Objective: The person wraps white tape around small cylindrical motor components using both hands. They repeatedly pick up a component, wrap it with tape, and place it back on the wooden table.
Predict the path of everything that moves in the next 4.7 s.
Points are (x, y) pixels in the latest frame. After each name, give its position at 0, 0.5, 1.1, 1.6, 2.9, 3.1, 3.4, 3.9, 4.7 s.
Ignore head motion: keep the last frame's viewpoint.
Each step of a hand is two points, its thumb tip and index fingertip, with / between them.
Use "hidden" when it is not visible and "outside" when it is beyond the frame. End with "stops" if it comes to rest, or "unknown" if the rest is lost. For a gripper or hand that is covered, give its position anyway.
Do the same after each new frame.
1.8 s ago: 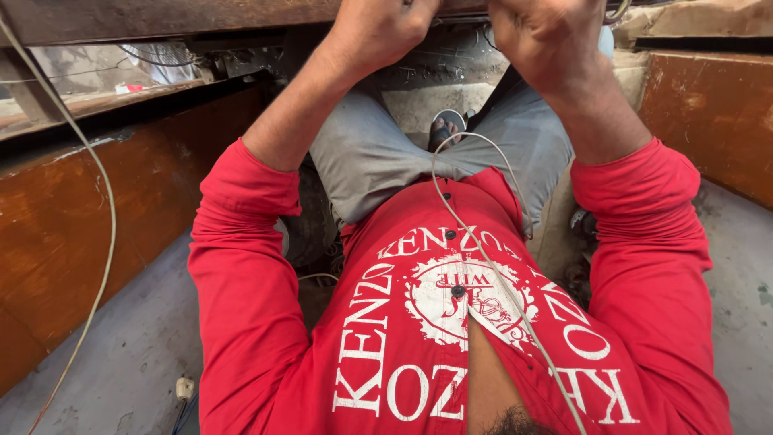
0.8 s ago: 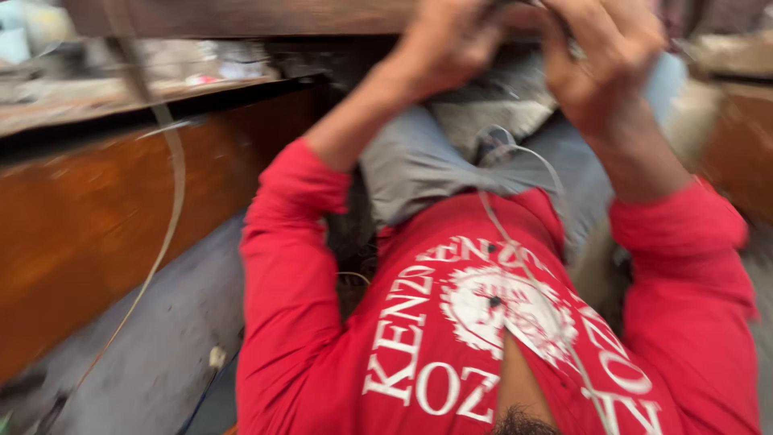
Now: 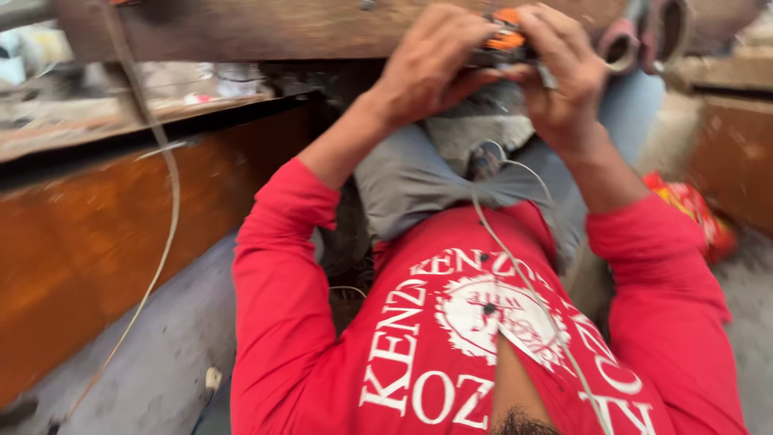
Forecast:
round motor stator with copper windings: (505, 39) (519, 57) (524, 17) outside outside outside outside outside outside
scissors with reddish-brown handles: (644, 30) (644, 30) (644, 30) (644, 30) (536, 4) outside outside (529, 4) outside
left hand: (494, 78)/(492, 30) (513, 87)/(517, 43) outside outside outside outside outside outside outside
right hand: (508, 69)/(527, 20) (523, 79)/(546, 41) (554, 1)/outside outside (508, 84)/outside (491, 79)/outside (490, 82)/outside (495, 87)/outside outside

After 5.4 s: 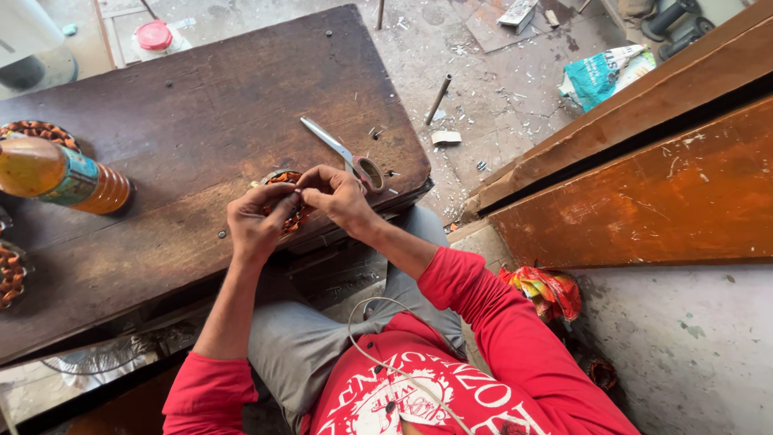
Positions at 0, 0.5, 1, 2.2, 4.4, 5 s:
round motor stator with copper windings: (284, 202) (289, 200) (289, 204) (284, 207) hidden (299, 216)
left hand: (294, 197)/(291, 186) (293, 196)/(288, 189) (293, 201)/(287, 188) (290, 196)/(250, 178) (311, 226)/(308, 233) (303, 224)/(299, 205)
right hand: (305, 192)/(299, 187) (305, 194)/(297, 188) (301, 192)/(294, 190) (318, 190)/(318, 187) (326, 226)/(310, 222) (324, 225)/(306, 223)

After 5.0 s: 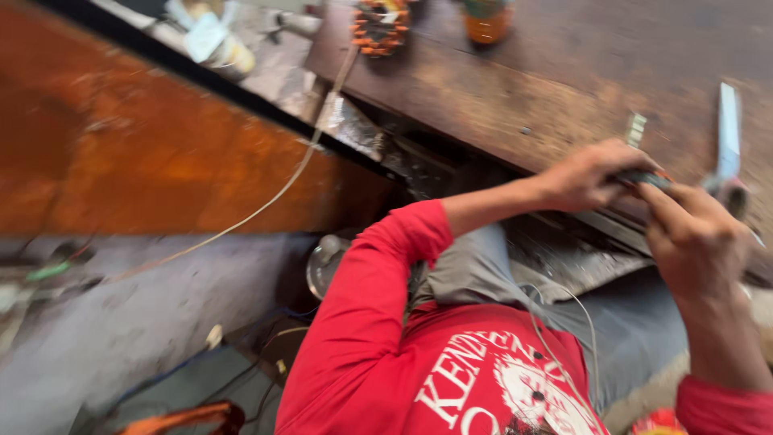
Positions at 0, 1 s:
left hand: (630, 187)/(654, 169) (631, 210)/(653, 182)
right hand: (654, 210)/(644, 191) (647, 203)/(667, 189)

